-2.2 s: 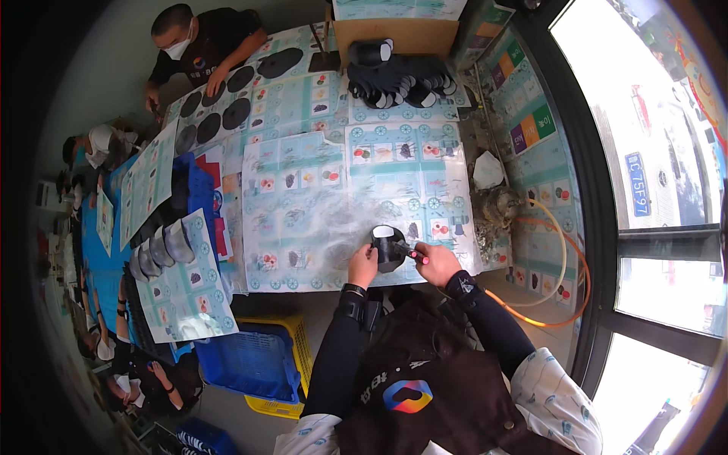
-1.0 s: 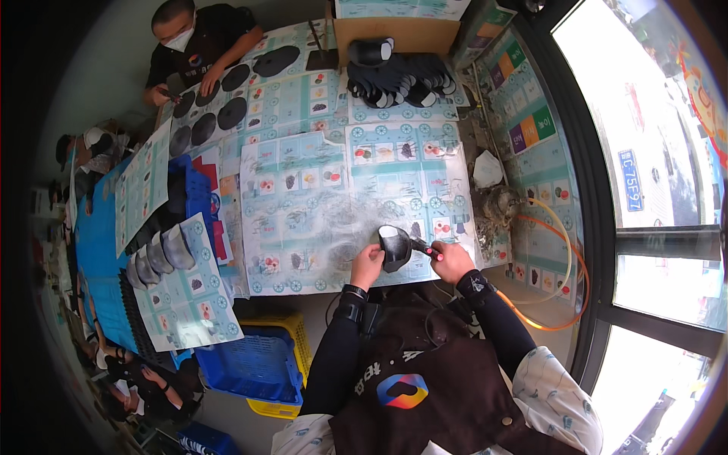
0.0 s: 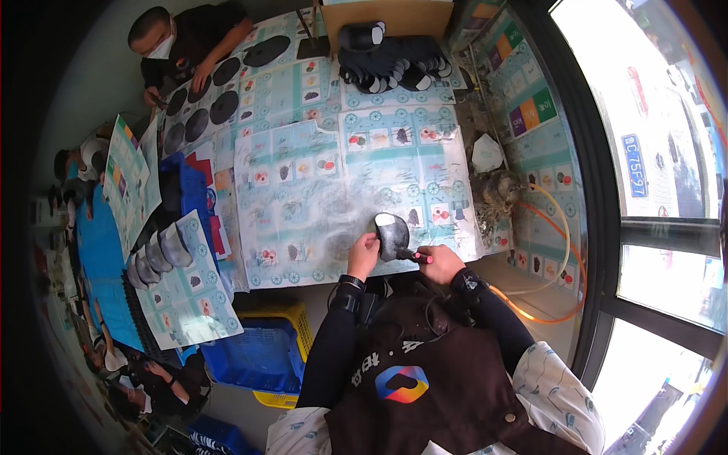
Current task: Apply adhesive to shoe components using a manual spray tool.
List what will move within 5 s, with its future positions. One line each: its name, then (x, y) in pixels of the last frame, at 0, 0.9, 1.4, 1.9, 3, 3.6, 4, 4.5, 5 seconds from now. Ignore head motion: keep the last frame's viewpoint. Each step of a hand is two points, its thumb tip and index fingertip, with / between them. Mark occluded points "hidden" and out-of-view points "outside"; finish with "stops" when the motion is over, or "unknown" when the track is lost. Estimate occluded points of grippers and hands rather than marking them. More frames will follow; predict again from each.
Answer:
black spray gun with red knob: (414, 256) (423, 237) (414, 251) (400, 233) (402, 238) (407, 236) (400, 249) (406, 245) (405, 246)
left hand: (376, 238)/(372, 232) (391, 239)/(379, 233) (381, 235)/(370, 230) (348, 244)/(342, 239) (337, 252)/(337, 249) (339, 256)/(339, 253) (339, 254)/(340, 252) (348, 244)/(349, 245) (358, 234)/(356, 239)
right hand: (423, 260)/(419, 254) (434, 248)/(432, 242) (422, 264)/(417, 254) (408, 237)/(406, 232) (410, 241)/(406, 236) (416, 240)/(413, 238) (413, 250)/(407, 245) (416, 249)/(411, 247) (417, 247)/(413, 244)

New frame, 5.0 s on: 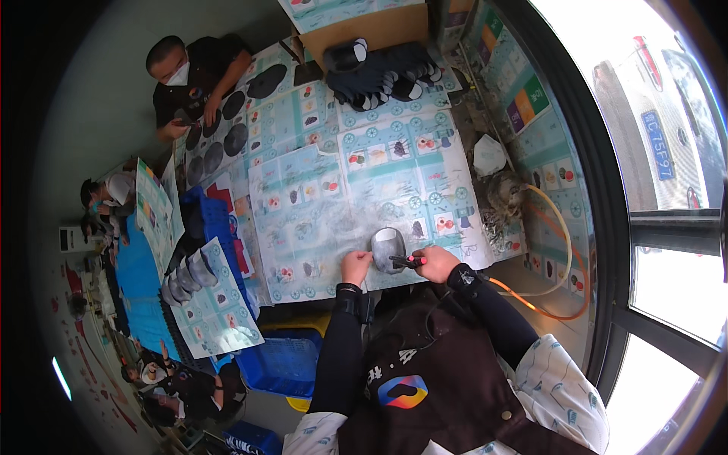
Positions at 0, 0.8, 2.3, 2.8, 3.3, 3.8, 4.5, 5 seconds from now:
black spray gun with red knob: (407, 262) (453, 229) (461, 276) (468, 275) (447, 259) (379, 281) (355, 257) (358, 269)
curved black shoe piece with white tab: (388, 250) (214, 296) (184, 324) stops
curved black shoe piece with white tab: (346, 55) (346, 55) (341, 56) (363, 66) (301, 296) (307, 303) (345, 262) (352, 262)
left hand: (370, 251)/(369, 255) (217, 300)/(214, 300) (336, 67)/(327, 52) (350, 69)/(332, 63) (293, 295)/(294, 283) (300, 300)/(299, 297) (334, 260)/(333, 257) (339, 260)/(341, 257)
right hand: (418, 263)/(416, 259) (455, 243)/(448, 232) (460, 292)/(458, 283) (467, 292)/(465, 283) (453, 279)/(446, 270) (384, 292)/(387, 284) (359, 264)/(361, 259) (361, 272)/(365, 268)

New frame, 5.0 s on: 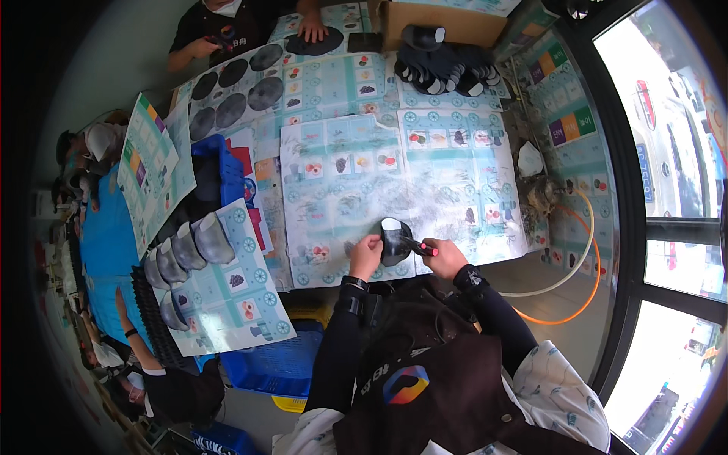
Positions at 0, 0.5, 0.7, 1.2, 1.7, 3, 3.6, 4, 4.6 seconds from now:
black spray gun with red knob: (420, 247) (426, 242) (426, 254) (429, 254) (422, 252) (422, 261) (429, 249) (419, 264) (405, 237)
left hand: (379, 239)/(377, 236) (381, 240)/(378, 234) (382, 240)/(379, 235) (384, 241)/(382, 235) (380, 239)/(378, 234) (394, 242)/(384, 238) (398, 242)/(384, 237) (394, 242)/(380, 237) (355, 244)/(347, 242)
right hand: (425, 249)/(426, 246) (432, 250)/(429, 245) (434, 258)/(432, 253) (435, 258)/(434, 255) (426, 258)/(425, 257) (432, 265)/(429, 262) (436, 256)/(436, 253) (424, 274)/(423, 266) (410, 244)/(407, 236)

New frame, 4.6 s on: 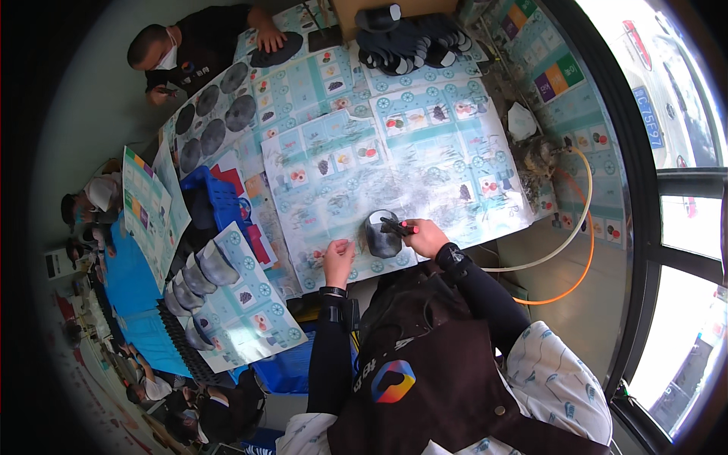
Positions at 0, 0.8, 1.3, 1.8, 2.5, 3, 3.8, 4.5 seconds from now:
black spray gun with red knob: (398, 227) (400, 221) (395, 226) (397, 243) (400, 230) (394, 242) (394, 248) (399, 238)
left hand: (353, 241)/(347, 239) (337, 254)/(340, 253) (340, 258)/(342, 256) (339, 260)/(342, 259) (340, 247)/(342, 247) (339, 249)/(342, 249) (352, 236)/(352, 237) (369, 235)/(364, 237)
right hand: (404, 234)/(401, 226) (404, 227)/(403, 220) (400, 235)/(397, 226) (403, 245)/(401, 240) (403, 239)/(402, 232) (401, 246)/(398, 239) (404, 246)/(400, 245) (406, 237)/(404, 235)

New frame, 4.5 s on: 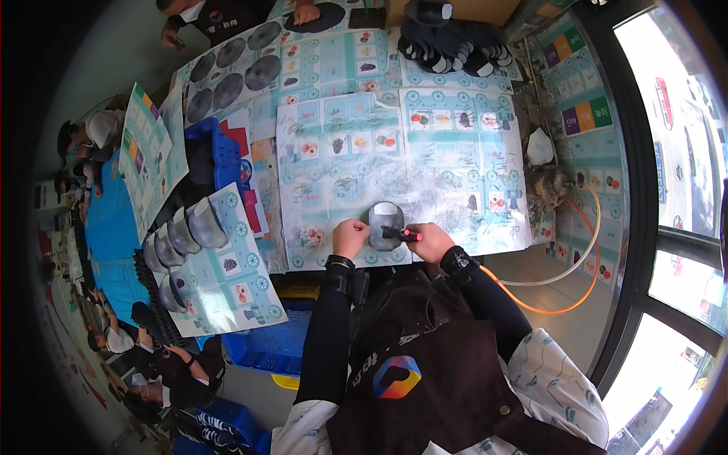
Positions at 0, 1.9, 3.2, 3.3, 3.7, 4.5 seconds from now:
black spray gun with red knob: (402, 234) (456, 245) (491, 226) (470, 229) (403, 232) (378, 209)
curved black shoe piece with white tab: (386, 226) (186, 285) stops
curved black shoe piece with white tab: (429, 13) (429, 13) (319, 297) (325, 310) (359, 218) (363, 215)
left hand: (369, 225)/(363, 225) (164, 270)/(161, 265) (318, 285)/(307, 281) (320, 304)/(311, 302) (349, 217)/(342, 218) (348, 217)/(345, 212)
right hand: (409, 235)/(407, 232) (457, 263)/(454, 254) (500, 246)/(493, 235) (480, 246)/(471, 237) (405, 243)/(407, 234) (384, 213)/(384, 210)

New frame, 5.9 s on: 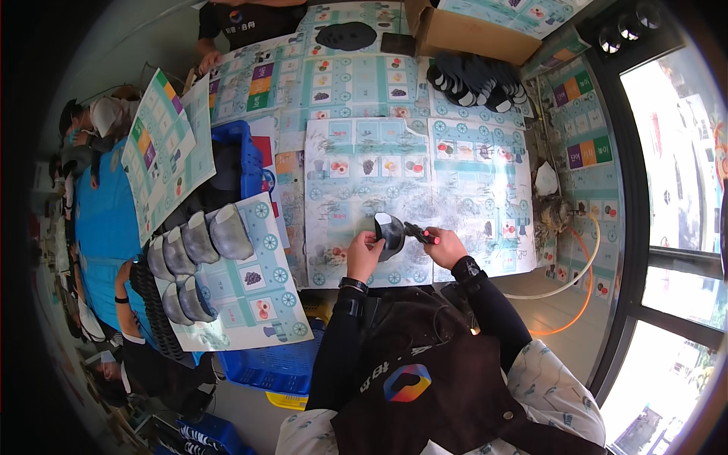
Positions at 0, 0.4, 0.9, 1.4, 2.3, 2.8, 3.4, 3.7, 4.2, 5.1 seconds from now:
black spray gun with red knob: (421, 234) (418, 243) (413, 247) (415, 247) (421, 240) (420, 242) (415, 251) (409, 236) (403, 240) (397, 226)
left hand: (383, 238)/(374, 234) (382, 238)/(373, 235) (375, 233)/(370, 232) (374, 234)/(369, 232) (385, 237)/(375, 234) (386, 236)/(374, 234) (378, 233)/(369, 230) (374, 233)/(367, 230) (362, 238)/(354, 230) (341, 247)/(338, 240)
right hand: (427, 240)/(425, 237) (426, 249)/(422, 243) (420, 253)/(418, 247) (417, 255)/(416, 251) (426, 245)/(427, 243) (428, 249)/(426, 245) (419, 259)/(416, 251) (414, 246)/(411, 238) (404, 252)/(402, 241) (401, 235)/(400, 231)

